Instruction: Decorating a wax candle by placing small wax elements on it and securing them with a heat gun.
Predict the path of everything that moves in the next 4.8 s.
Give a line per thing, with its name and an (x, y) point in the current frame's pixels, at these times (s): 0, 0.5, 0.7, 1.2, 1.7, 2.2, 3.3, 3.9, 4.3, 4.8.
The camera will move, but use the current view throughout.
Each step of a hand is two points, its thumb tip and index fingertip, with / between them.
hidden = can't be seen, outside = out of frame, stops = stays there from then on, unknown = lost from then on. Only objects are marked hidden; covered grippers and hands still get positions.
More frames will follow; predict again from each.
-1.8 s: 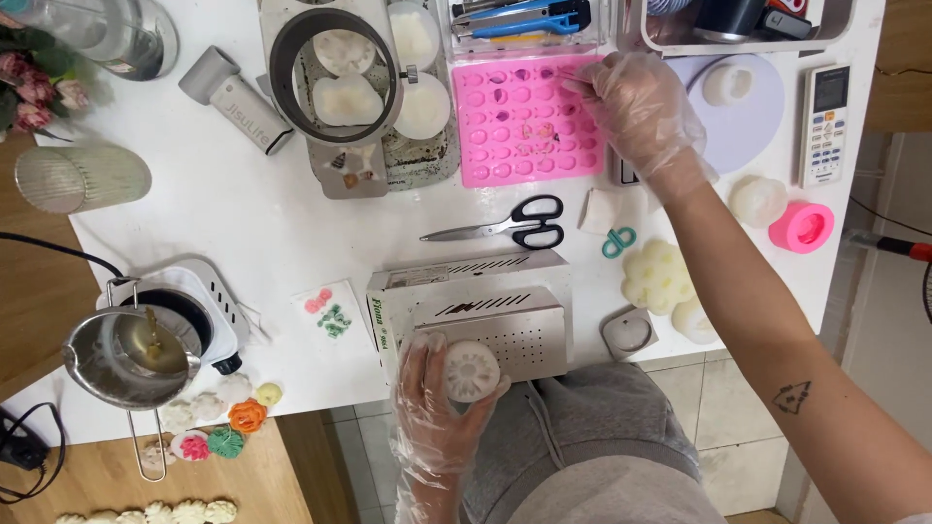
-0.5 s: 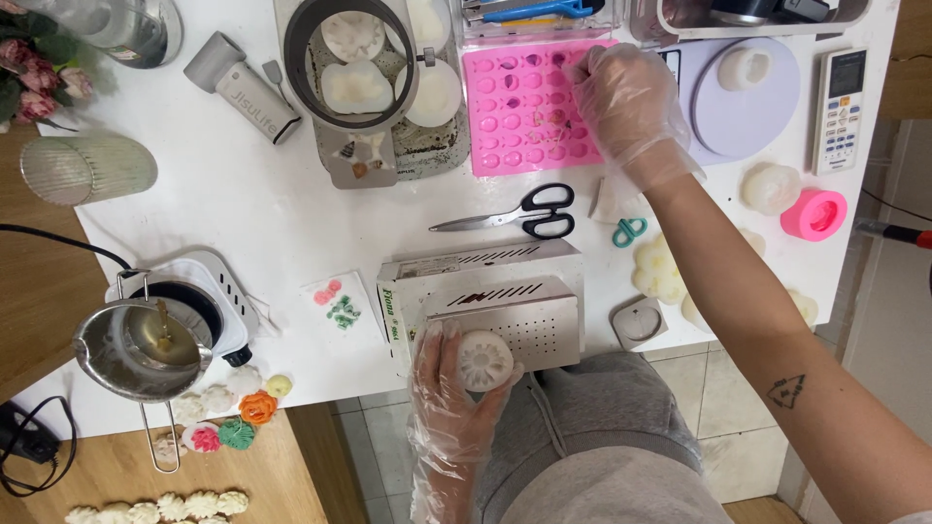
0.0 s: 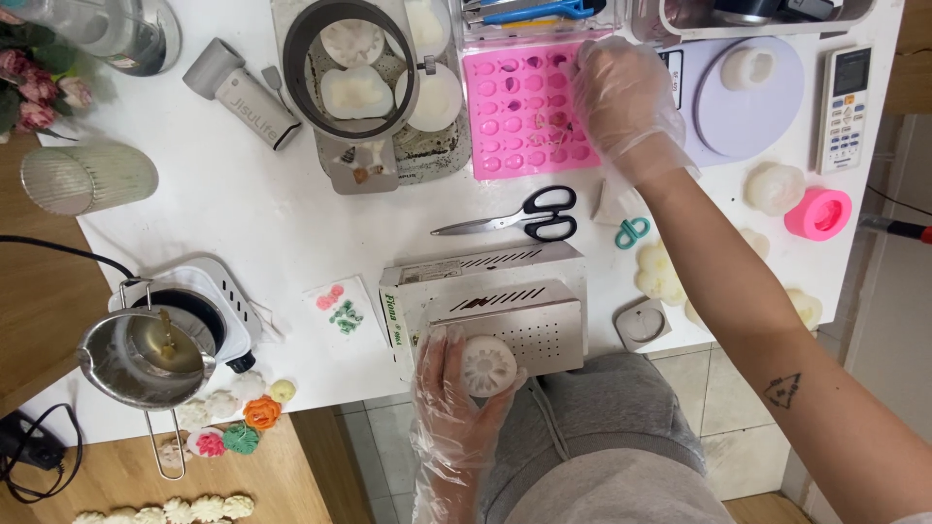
metal tweezers: hidden (611, 80) (603, 86) (591, 63) (584, 68) (585, 68) (591, 63) hidden hidden hidden
right hand: (571, 68)/(587, 75) (593, 76)/(614, 83) (596, 86)/(614, 95) (598, 63)/(606, 66) (587, 68)/(594, 67) (590, 77)/(604, 76) (599, 72)/(605, 75) (590, 90)/(600, 98) (592, 85)/(598, 94) (605, 84)/(597, 90)

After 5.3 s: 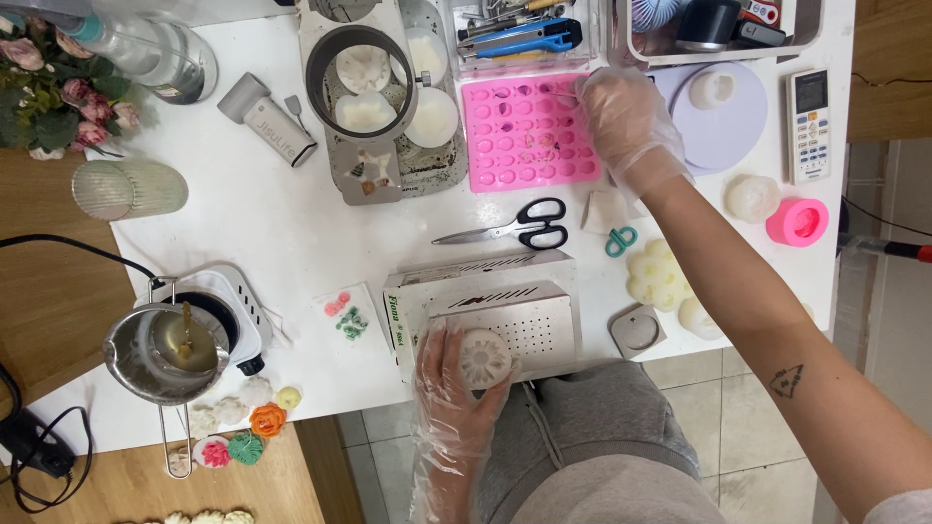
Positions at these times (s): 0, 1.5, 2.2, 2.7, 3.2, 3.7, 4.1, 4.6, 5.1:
metal tweezers: (574, 96) (573, 96) (521, 355) (505, 355) (504, 363) (532, 360) (582, 227) (538, 106) (529, 96)
round white flower mold: (482, 358) (486, 357) (485, 332) (484, 336) (482, 340) (486, 338) (484, 351) stops
small purple wax petal: (546, 87) (553, 82) (482, 341) (470, 342) stops
left hand: (514, 375)/(454, 328) (517, 374)/(454, 329) (514, 367)/(448, 322) (505, 364)/(454, 322) (506, 364)/(451, 325) (515, 361)/(451, 325) (523, 357)/(465, 332) (516, 353)/(462, 322) (516, 348)/(458, 316)
right hand: (584, 102)/(590, 104) (571, 95)/(590, 106) (521, 368)/(523, 349) (510, 368)/(504, 348) (505, 374)/(491, 349) (525, 370)/(517, 355) (571, 236)/(575, 224) (541, 109)/(547, 101) (534, 92)/(550, 96)

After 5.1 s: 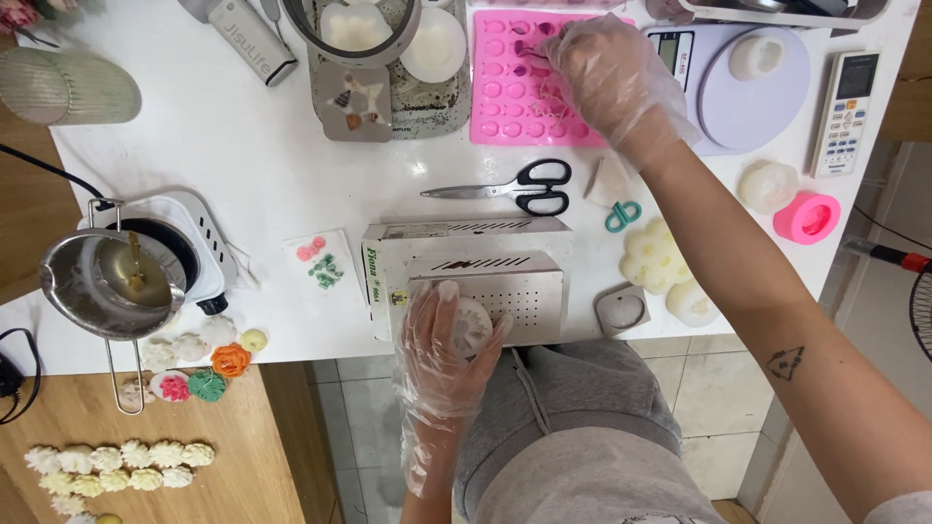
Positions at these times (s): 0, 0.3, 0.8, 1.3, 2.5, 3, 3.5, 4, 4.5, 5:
metal tweezers: (546, 57) (543, 54) (542, 51) (542, 42) (551, 146) (507, 345) (497, 335) stops
small purple wax petal: (520, 48) (520, 48) (520, 48) (516, 42) (522, 135) (478, 332) (471, 318) (474, 308) stops
left hand: (502, 329)/(446, 292) (504, 329)/(449, 290) (501, 330)/(451, 291) (500, 330)/(452, 291) (501, 332)/(436, 303) (491, 341)/(429, 307) (486, 339)/(431, 301) (484, 336)/(432, 297) stops
right hand: (552, 52)/(569, 59) (551, 54)/(565, 55) (549, 56)/(574, 65) (563, 58)/(573, 56) (569, 164)/(574, 157) (532, 355)/(511, 336) (527, 354)/(504, 331) (532, 345)/(508, 322) (542, 353)/(513, 320) (523, 343)/(521, 325)

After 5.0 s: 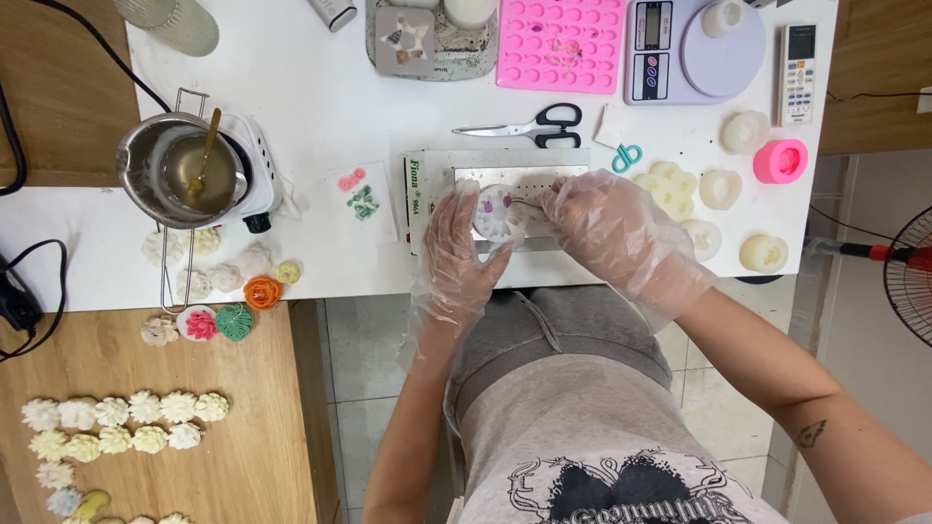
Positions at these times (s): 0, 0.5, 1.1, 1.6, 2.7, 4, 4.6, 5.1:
metal tweezers: (534, 205) (531, 206) (534, 203) (638, 67) (571, 19) hidden hidden hidden
left hand: (510, 244)/(470, 189) (512, 243)/(470, 190) (514, 243)/(472, 188) (514, 254)/(486, 193) (528, 243)/(466, 203) stops
right hand: (554, 214)/(551, 202) (556, 214)/(550, 208) (556, 207)/(547, 198) (621, 80)/(620, 82) (570, 8)/(591, 24) outside outside outside

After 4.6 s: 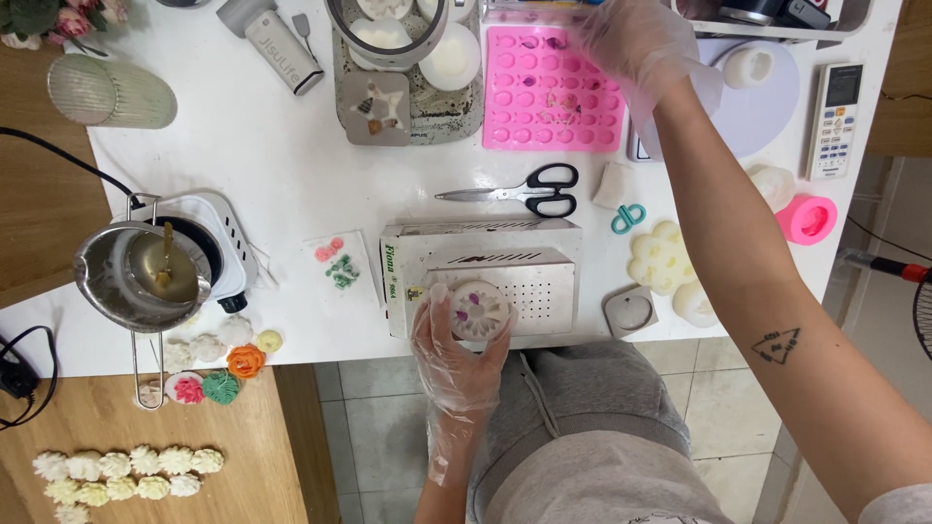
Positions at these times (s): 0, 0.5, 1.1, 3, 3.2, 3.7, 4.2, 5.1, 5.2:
left hand: (507, 328)/(442, 295) (507, 327)/(441, 294) (510, 330)/(443, 292) (510, 323)/(438, 286) (531, 342)/(439, 291) (577, 167)/(567, 100) (573, 152)/(571, 87) (569, 165)/(574, 84) (570, 166)/(575, 85)
right hand: (567, 26)/(594, 27) (575, 19)/(594, 26) (566, 12)/(586, 24) (572, 16)/(585, 10) (571, 54)/(582, 41) (567, 71)/(583, 51) (595, 43)/(603, 57) (584, 43)/(595, 39) (572, 40)/(577, 36)

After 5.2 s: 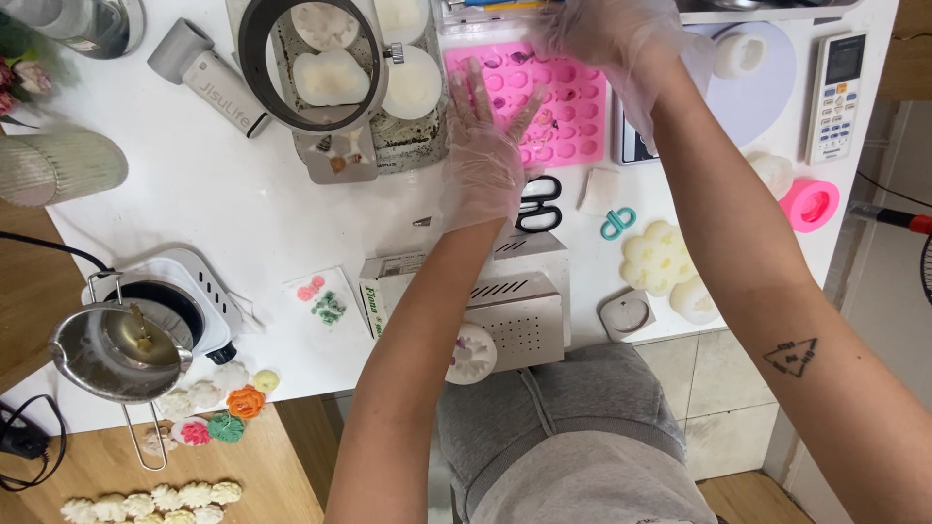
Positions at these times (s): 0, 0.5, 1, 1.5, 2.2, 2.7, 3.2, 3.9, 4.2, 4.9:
metal tweezers: (543, 52) (542, 50) (540, 60) (611, 209) (499, 351) (490, 375) outside (486, 376) (488, 373) (491, 361)
small purple wax petal: (520, 57) (520, 57) (516, 62) (574, 217) (469, 370) (459, 388) outside (452, 395) (454, 390) (458, 371)
left hand: (546, 164)/(543, 79) (543, 166)/(543, 79) (541, 166)/(543, 76) (516, 163)/(509, 72) (410, 380)/(354, 340) (432, 406)/(376, 377) (420, 418)/(352, 403) (446, 394)/(397, 371) (458, 387)/(414, 360) (457, 383)/(412, 360)
right hand: (535, 27)/(542, 20) (562, 30)/(576, 42) (550, 56)/(553, 45) (648, 209)/(639, 191) (503, 362)/(509, 340) (514, 384)/(501, 370) (581, 509)/outside (488, 387)/(517, 380) (487, 384)/(519, 376) (502, 369)/(520, 363)

